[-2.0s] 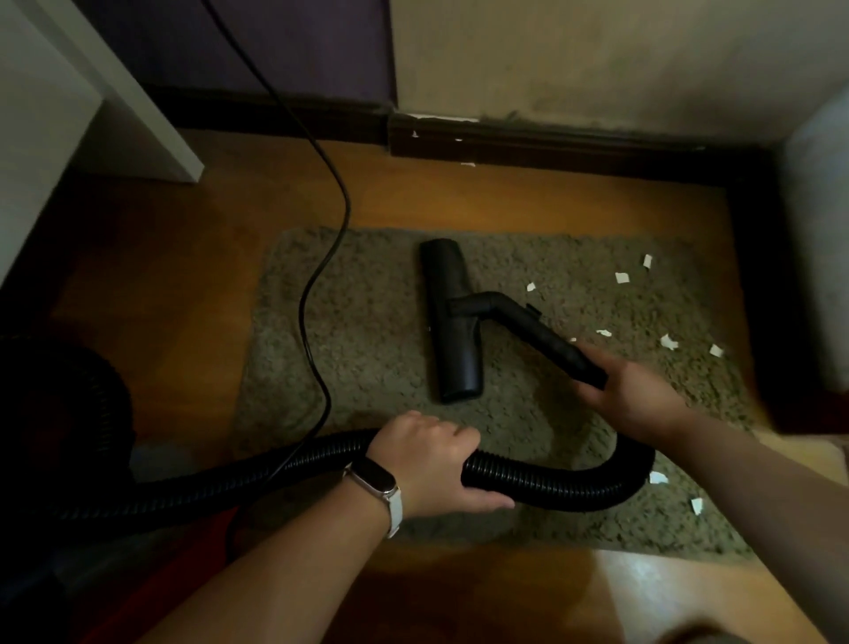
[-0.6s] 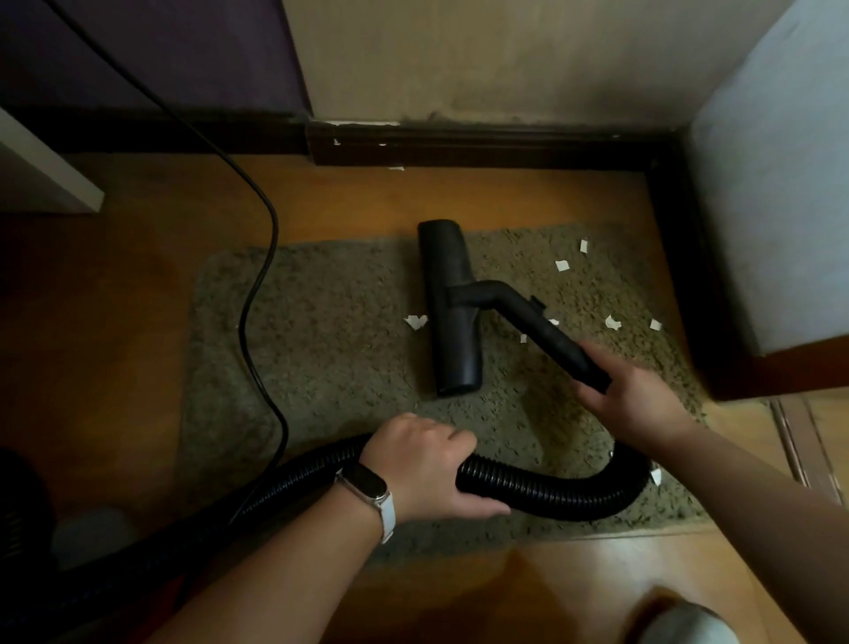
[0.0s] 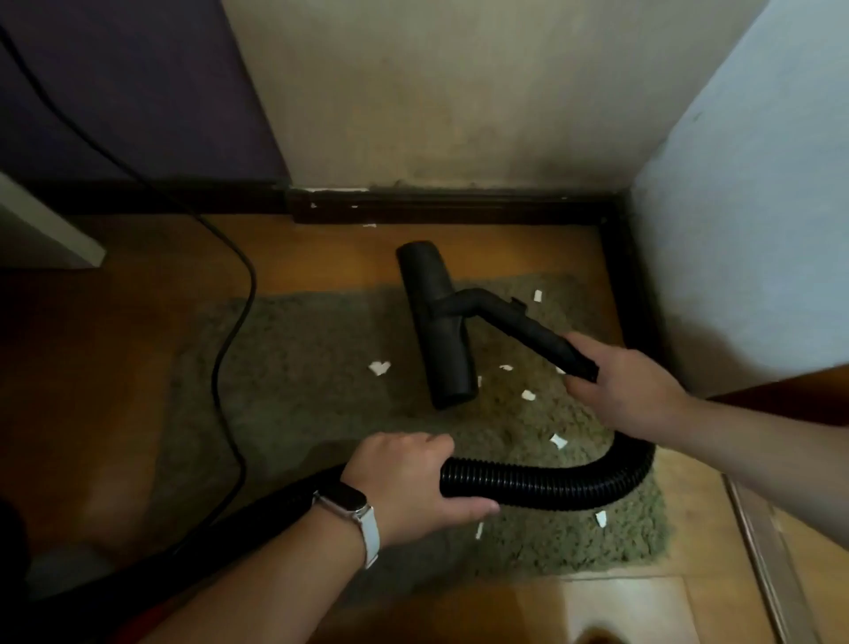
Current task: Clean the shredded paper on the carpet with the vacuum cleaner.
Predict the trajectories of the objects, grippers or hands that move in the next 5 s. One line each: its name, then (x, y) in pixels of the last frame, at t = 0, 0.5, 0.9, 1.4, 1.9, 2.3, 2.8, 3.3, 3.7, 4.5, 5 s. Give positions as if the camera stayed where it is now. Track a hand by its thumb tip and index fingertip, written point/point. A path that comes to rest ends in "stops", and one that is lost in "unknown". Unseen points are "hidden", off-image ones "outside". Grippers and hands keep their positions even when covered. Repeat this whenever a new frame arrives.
black vacuum hose with floor nozzle: (520, 325) (604, 341) (549, 342) (594, 346) (551, 375) (587, 388) (513, 343) (527, 345) (563, 353) (512, 360) (528, 362)
left hand: (495, 510)/(439, 476) (519, 492)/(475, 466) (499, 500)/(454, 471) (507, 507)/(465, 471) (504, 533)/(460, 494) (517, 552)/(472, 508) (484, 524)/(439, 490) (482, 525)/(441, 492) (494, 534)/(450, 495) (481, 536)/(440, 499) (491, 546)/(444, 503)
right hand: (563, 379)/(556, 348) (605, 400)/(613, 371) (567, 401)/(573, 364) (598, 410)/(609, 378) (580, 436)/(578, 394) (606, 458)/(613, 415) (542, 391)/(538, 365) (552, 398)/(549, 367) (574, 412)/(579, 379) (547, 415)/(539, 376) (557, 419)/(552, 382)

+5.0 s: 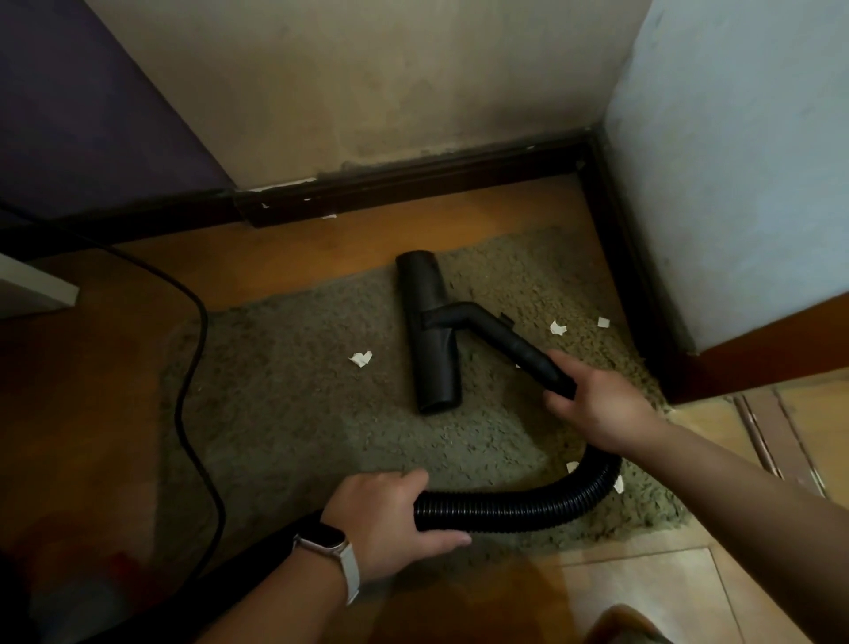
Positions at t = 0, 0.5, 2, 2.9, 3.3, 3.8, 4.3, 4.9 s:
black vacuum hose with floor nozzle: (501, 336) (466, 324) (489, 340) (491, 341) (454, 336) (525, 339) (606, 375) (646, 405)
left hand: (468, 545)/(425, 499) (451, 531)/(413, 496) (463, 563)/(419, 526) (463, 562)/(422, 521) (446, 542)/(409, 505) (468, 541)/(429, 498) (507, 561)/(467, 511) (542, 582)/(498, 528)
right hand: (545, 393)/(536, 353) (512, 371)/(509, 333) (531, 396)/(528, 357) (532, 397)/(525, 356) (503, 378)/(499, 342) (560, 401)/(557, 359) (635, 457)/(630, 419) (672, 492)/(669, 448)

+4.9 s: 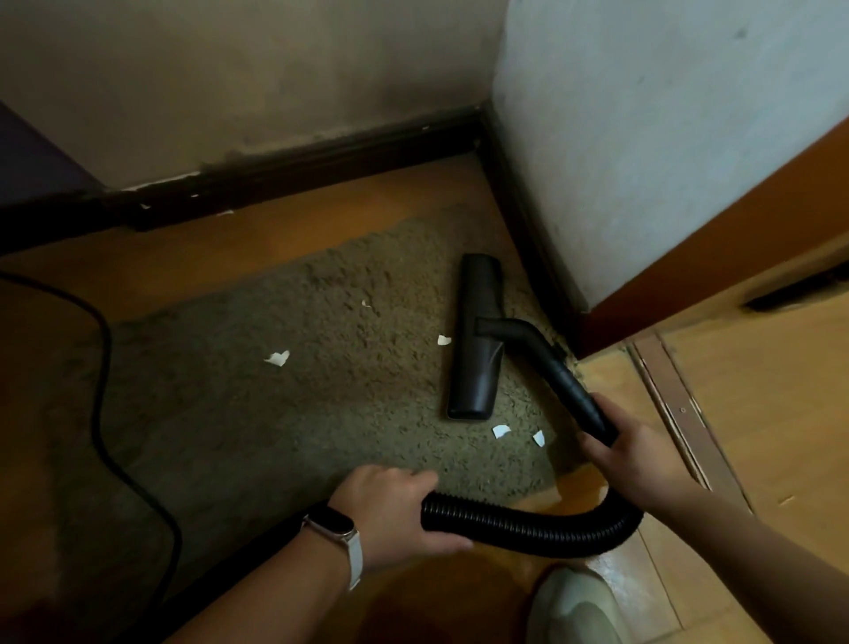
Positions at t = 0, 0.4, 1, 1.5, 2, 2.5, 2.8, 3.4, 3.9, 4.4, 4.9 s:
black vacuum hose with floor nozzle: (549, 364) (496, 335) (500, 333) (498, 329) (432, 307) (369, 320) (402, 317) (430, 314) (412, 324) (413, 326) (438, 311)
left hand: (468, 545)/(428, 502) (439, 528)/(399, 492) (428, 532)/(391, 499) (428, 520)/(396, 488) (409, 503)/(370, 478) (379, 518)/(349, 488) (390, 523)/(356, 490) (400, 525)/(363, 491) (400, 531)/(362, 499) (399, 533)/(361, 503) (396, 528)/(361, 495)
right hand: (581, 438)/(575, 400) (535, 399)/(534, 357) (535, 400)/(532, 364) (533, 390)/(537, 351) (479, 355)/(472, 320) (429, 358)/(416, 326) (453, 364)/(443, 328) (476, 365)/(473, 325) (462, 370)/(458, 330) (460, 373)/(461, 333) (478, 367)/(477, 339)

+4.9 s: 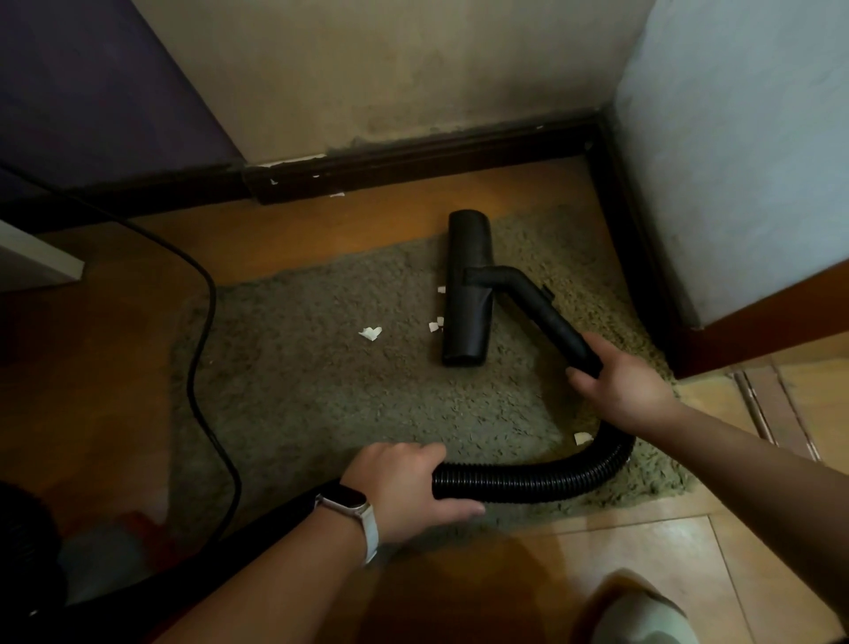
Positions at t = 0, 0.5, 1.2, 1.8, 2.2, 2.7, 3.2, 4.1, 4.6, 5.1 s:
black vacuum hose with floor nozzle: (539, 307) (541, 324) (519, 306) (548, 338) (565, 354) (668, 448) (731, 571) (643, 490) (691, 543) (592, 459)
left hand: (480, 510)/(441, 473) (481, 518)/(443, 481) (472, 510)/(438, 473) (481, 535)/(442, 495) (490, 550)/(452, 503) (532, 631)/(498, 555) outside/(492, 623) outside/(474, 595) outside/(476, 625) outside/(456, 578)
right hand: (568, 370)/(570, 342) (565, 385)/(577, 356) (548, 366)/(550, 339) (577, 405)/(580, 367) (597, 431)/(595, 391) (686, 549)/(691, 512) outside/(735, 642) (652, 584)/(660, 559) (683, 639)/(693, 607) (617, 549)/(624, 525)

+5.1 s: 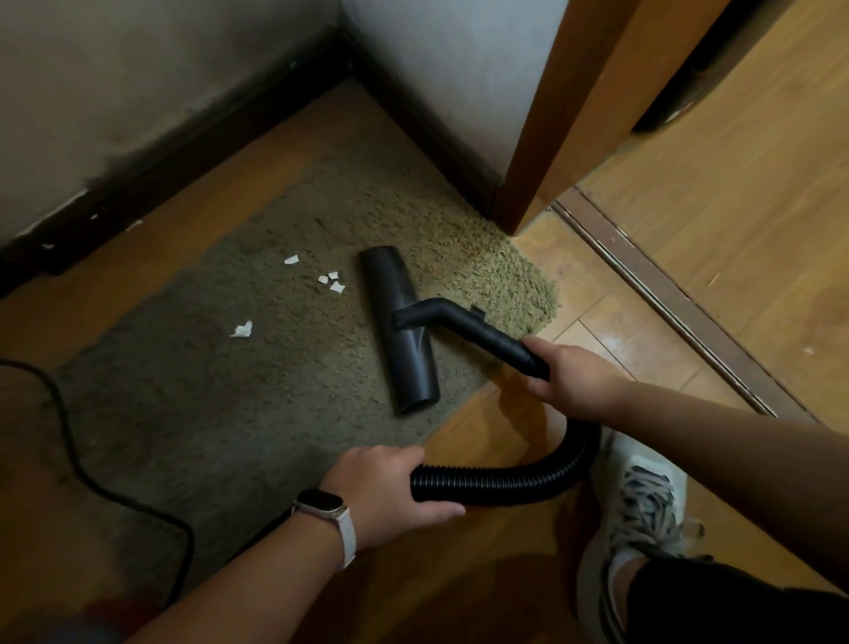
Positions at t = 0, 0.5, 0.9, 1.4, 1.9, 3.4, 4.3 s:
black vacuum hose with floor nozzle: (472, 328) (529, 318) (475, 344) (467, 339) (489, 338) (427, 317) (379, 281)
left hand: (461, 510)/(419, 478) (478, 509)/(437, 473) (466, 533)/(421, 496) (461, 531)/(415, 500) (464, 538)/(420, 502) (427, 501)/(387, 475) (402, 435)/(366, 425)
right hand: (524, 382)/(521, 362) (567, 383)/(565, 363) (534, 397)/(525, 376) (527, 387)/(516, 363) (542, 394)/(534, 370) (484, 358)/(480, 333) (442, 310)/(430, 289)

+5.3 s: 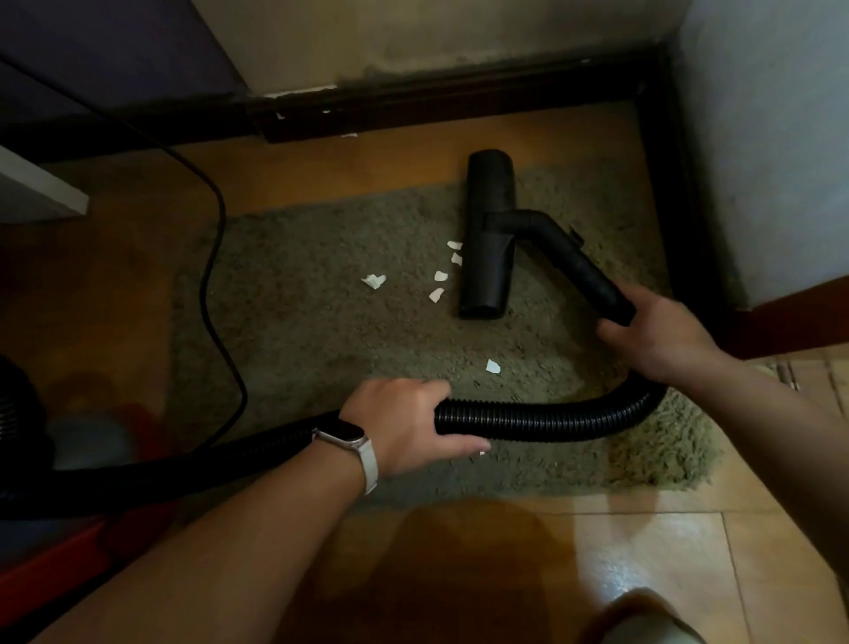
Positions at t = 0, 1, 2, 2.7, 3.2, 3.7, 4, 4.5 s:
black vacuum hose with floor nozzle: (565, 252) (518, 289) (424, 299) (500, 256) (565, 254) (535, 246) (494, 248) (470, 259)
left hand: (486, 445)/(439, 411) (484, 464)/(440, 427) (442, 485)/(398, 454) (464, 458)/(420, 422) (503, 443)/(454, 410) (494, 438)/(446, 408) (472, 438)/(428, 411) (454, 454)/(414, 420)
right hand: (596, 320)/(596, 291) (576, 344)/(564, 303) (492, 337)/(494, 317) (550, 322)/(555, 300) (600, 322)/(601, 300) (578, 311)/(590, 282) (545, 306)/(553, 278) (519, 313)/(529, 290)

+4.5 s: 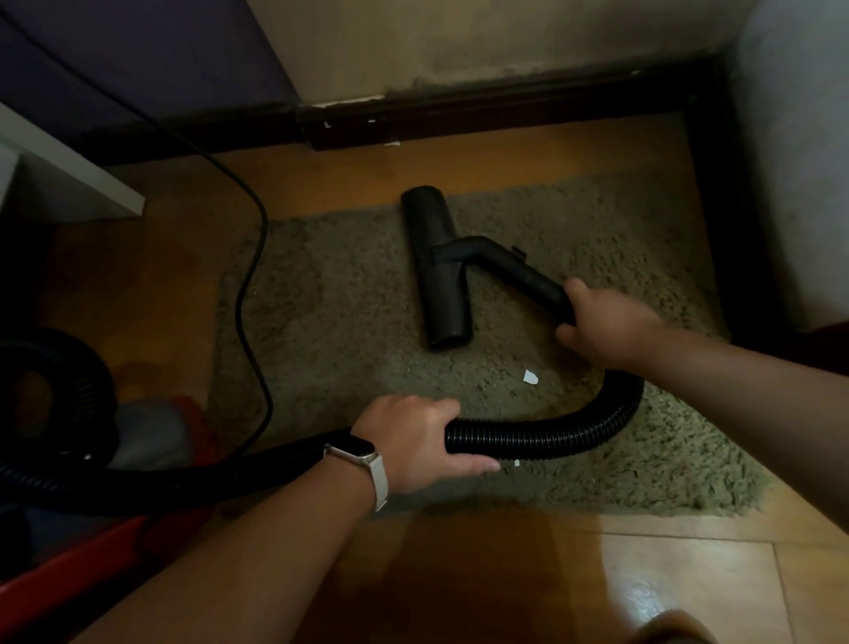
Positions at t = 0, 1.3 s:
black vacuum hose with floor nozzle: (512, 268) (544, 270)
right hand: (558, 325)/(570, 302) (580, 328)/(596, 306)

